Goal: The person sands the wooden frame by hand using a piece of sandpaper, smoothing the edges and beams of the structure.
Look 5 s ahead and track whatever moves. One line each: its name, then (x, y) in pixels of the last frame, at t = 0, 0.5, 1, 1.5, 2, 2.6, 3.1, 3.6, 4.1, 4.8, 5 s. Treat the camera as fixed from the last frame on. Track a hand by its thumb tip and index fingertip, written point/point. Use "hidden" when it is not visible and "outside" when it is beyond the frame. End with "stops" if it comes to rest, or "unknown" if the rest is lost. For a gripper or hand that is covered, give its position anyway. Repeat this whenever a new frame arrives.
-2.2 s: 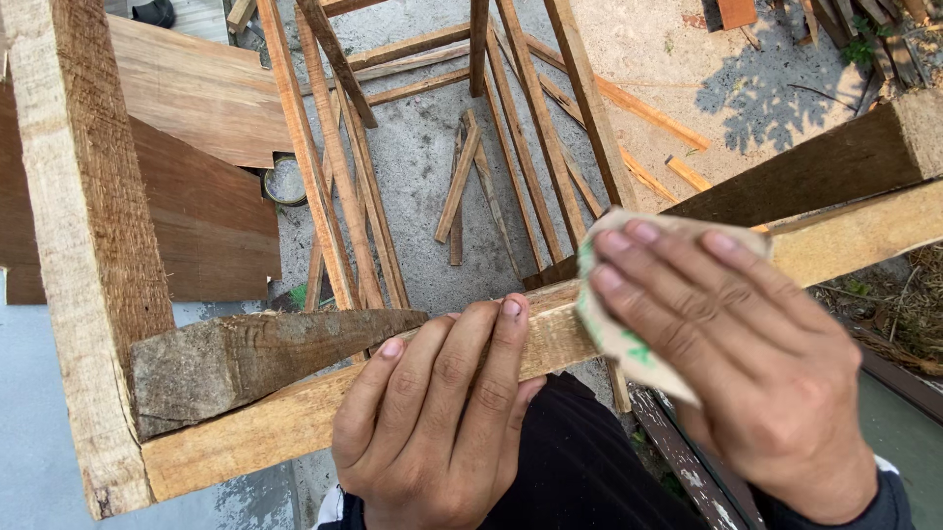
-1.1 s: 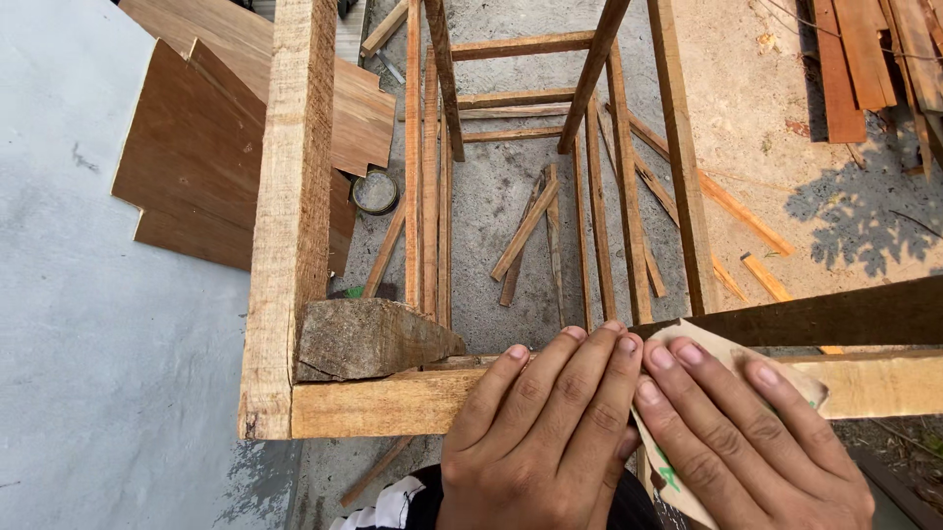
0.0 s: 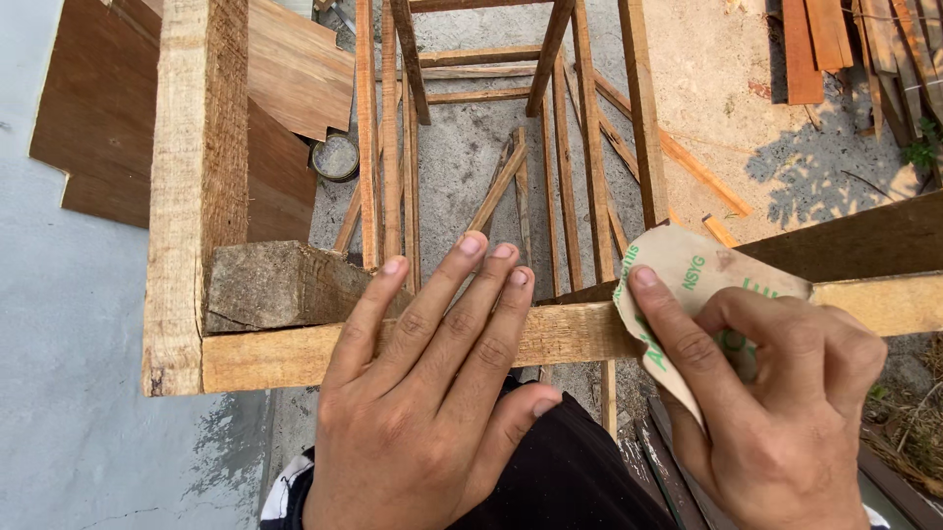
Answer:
sandpaper sheet with green-printed backing: (700, 302) (575, 338) (470, 340) (445, 331) (514, 316) (541, 324) (433, 379) (507, 334) (458, 314) (529, 303) (460, 320)
left hand: (563, 398)/(524, 284) (434, 405)/(387, 294) (416, 425)/(369, 303) (382, 386)/(354, 299) (353, 365)/(346, 301) (365, 405)/(366, 308) (363, 391)/(357, 288) (363, 386)/(351, 282) (357, 387)/(353, 287) (376, 379)/(367, 284) (373, 372)/(361, 281)
right hand: (644, 353)/(646, 282) (546, 361)/(525, 295) (439, 356)/(429, 299) (410, 382)/(387, 317) (477, 340)/(501, 305) (491, 325)/(509, 321) (378, 422)/(387, 344) (454, 359)/(451, 311) (423, 385)/(428, 294) (467, 341)/(460, 283) (432, 361)/(408, 308)

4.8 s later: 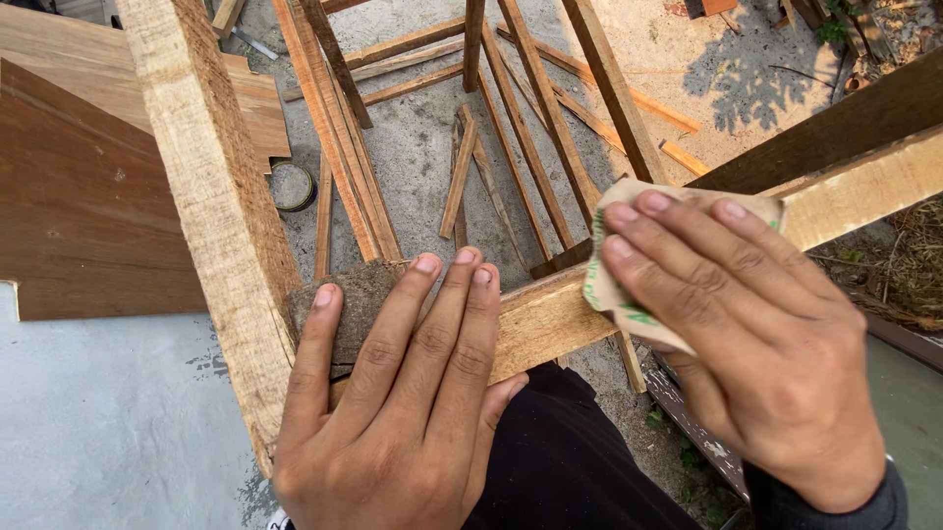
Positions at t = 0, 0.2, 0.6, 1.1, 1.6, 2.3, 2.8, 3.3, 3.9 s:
sandpaper sheet with green-printed backing: (670, 258) (592, 298) (609, 313) (714, 287) (809, 242) (788, 247) (768, 250) (661, 304) (741, 246)
left hand: (527, 383)/(483, 290) (519, 377)/(478, 289) (519, 390)/(486, 301) (592, 393)/(530, 287) (590, 374)/(546, 286) (610, 386)/(554, 282) (618, 373)/(561, 278) (605, 367)/(571, 274) (659, 423)/(576, 292)
right hand: (605, 316)/(588, 260) (572, 348)/(535, 301) (600, 386)/(556, 331) (695, 344)/(649, 291) (723, 290)/(707, 242) (731, 297)/(714, 244) (701, 311)/(675, 259) (652, 360)/(617, 320) (682, 315)/(656, 268)

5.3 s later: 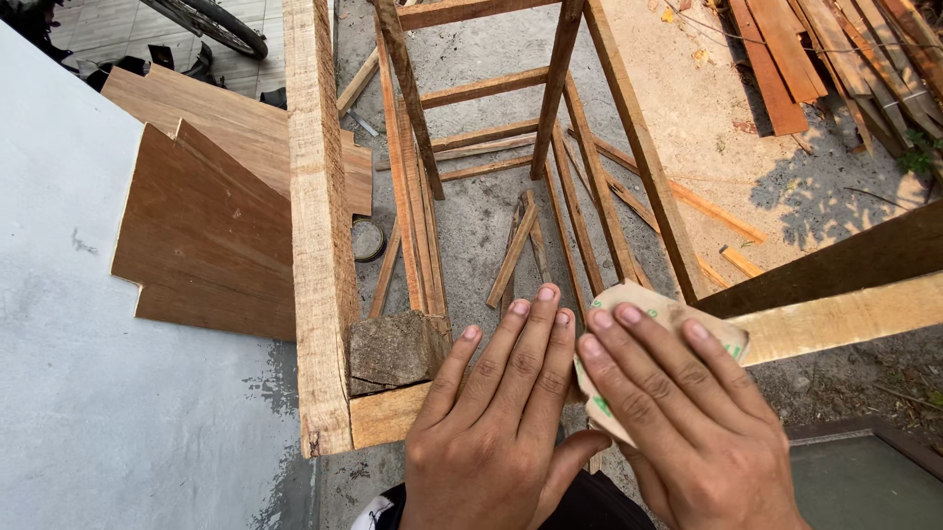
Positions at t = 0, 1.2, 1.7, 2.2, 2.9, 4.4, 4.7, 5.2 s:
sandpaper sheet with green-printed backing: (653, 353) (819, 291) (786, 300) (695, 330) (742, 316) (778, 306) (759, 312) (825, 291)
left hand: (617, 446)/(562, 321) (694, 445)/(611, 309) (711, 450)/(645, 311) (661, 420)/(627, 283) (698, 468)/(657, 339) (666, 440)/(637, 332) (662, 443)/(656, 347) (680, 425)/(683, 336)
right hand: (619, 408)/(607, 344) (789, 345)/(770, 290) (721, 361)/(705, 305) (676, 391)/(658, 331) (709, 375)/(699, 316) (761, 330)/(745, 282) (744, 335)/(729, 293) (745, 328)/(731, 290)

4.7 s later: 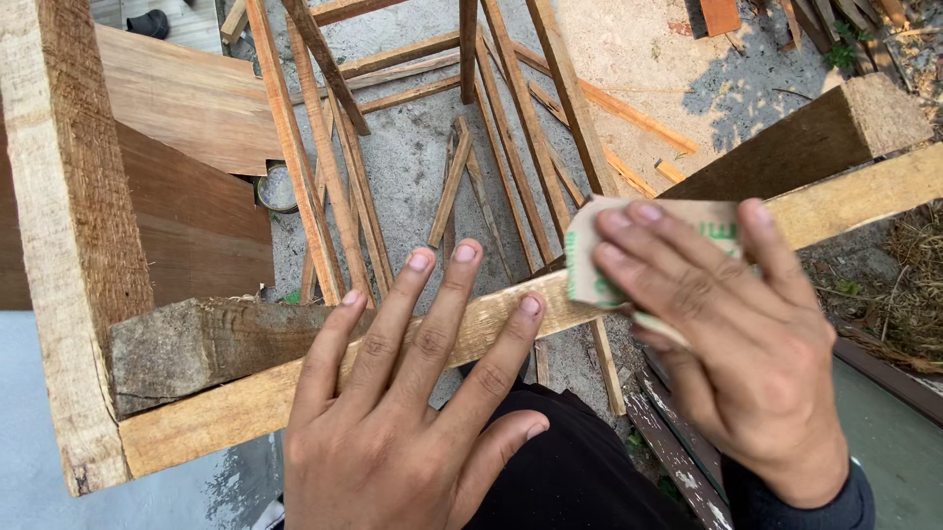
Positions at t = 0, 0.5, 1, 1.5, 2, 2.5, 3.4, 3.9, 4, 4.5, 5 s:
sandpaper sheet with green-printed backing: (656, 262) (729, 229) (653, 267) (710, 220) (673, 247) (837, 224) (768, 290) (763, 274) (863, 242) (824, 274) (770, 204)
left hand: (546, 429)/(535, 317) (572, 402)/(568, 300) (587, 387)/(530, 257) (582, 367)/(525, 254) (571, 362)/(518, 259) (570, 363)/(514, 263) (580, 358)/(571, 259) (569, 376)/(584, 287) (569, 376)/(580, 291) (568, 379)/(569, 291) (589, 393)/(580, 287)
right hand: (641, 290)/(620, 241) (644, 281)/(624, 237) (626, 315)/(600, 255) (637, 278)/(621, 216) (639, 283)/(621, 225) (750, 272)/(784, 228) (701, 315)/(735, 292) (755, 274)/(778, 270) (809, 264)/(824, 262) (791, 279)/(798, 277) (745, 234)/(751, 209)

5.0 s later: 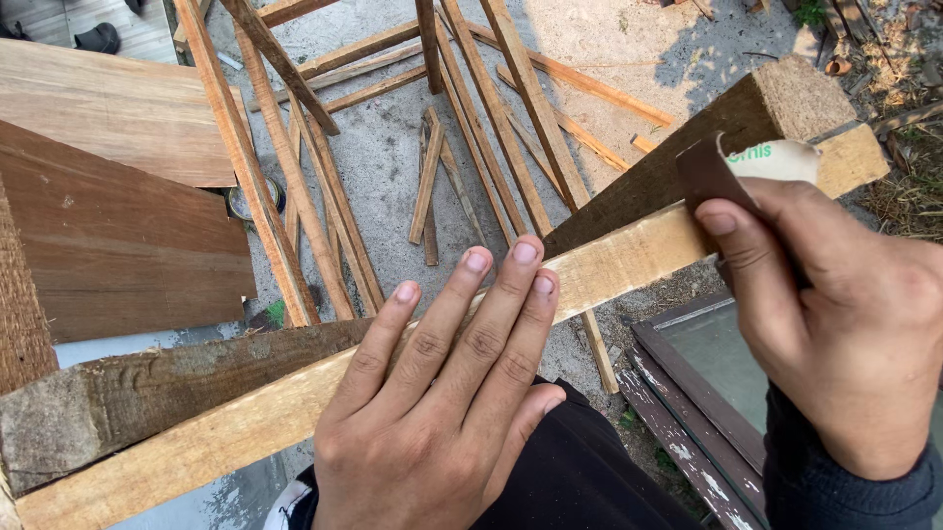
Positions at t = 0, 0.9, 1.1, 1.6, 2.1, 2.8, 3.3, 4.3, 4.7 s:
sandpaper sheet with green-printed backing: (744, 180) (879, 122) (807, 159) (860, 195) (779, 211) (872, 131) (720, 241) (743, 237) (774, 193)
left hand: (569, 399)/(549, 289) (552, 393)/(522, 296) (545, 390)/(524, 294) (530, 390)/(510, 296) (659, 376)/(601, 245) (692, 333)/(628, 238) (668, 329)/(616, 245) (667, 341)/(610, 255) (683, 398)/(617, 245)
right hand: (720, 214)/(725, 187) (830, 133)/(835, 122) (760, 188)/(768, 178) (841, 204)/(813, 191) (765, 217)/(757, 203) (848, 194)/(840, 151) (704, 295)/(679, 273) (721, 275)/(696, 250) (755, 227)/(726, 205)

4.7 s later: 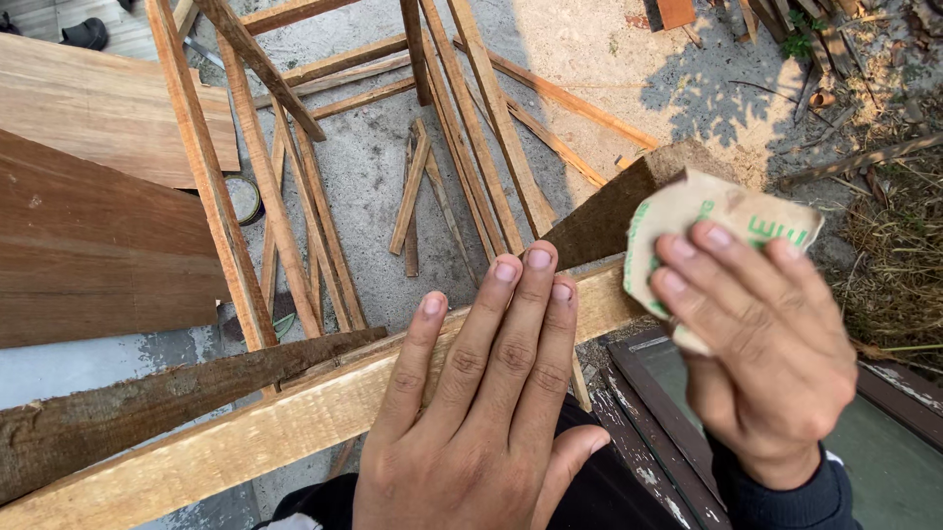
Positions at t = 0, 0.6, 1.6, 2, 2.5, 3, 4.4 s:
sandpaper sheet with green-printed backing: (715, 253) (660, 298) (649, 304) (661, 289) (709, 261) (742, 231) (390, 404)
left hand: (616, 450)/(559, 293) (549, 402)/(491, 270) (590, 415)/(541, 286) (604, 407)/(555, 280) (630, 426)/(561, 279) (558, 411)/(439, 308) (327, 515)/(229, 410)
right hand: (696, 284)/(668, 261) (663, 321)/(644, 294) (647, 347)/(624, 321) (659, 338)/(623, 307) (650, 374)/(643, 257) (678, 324)/(655, 222) (353, 437)/(354, 355)

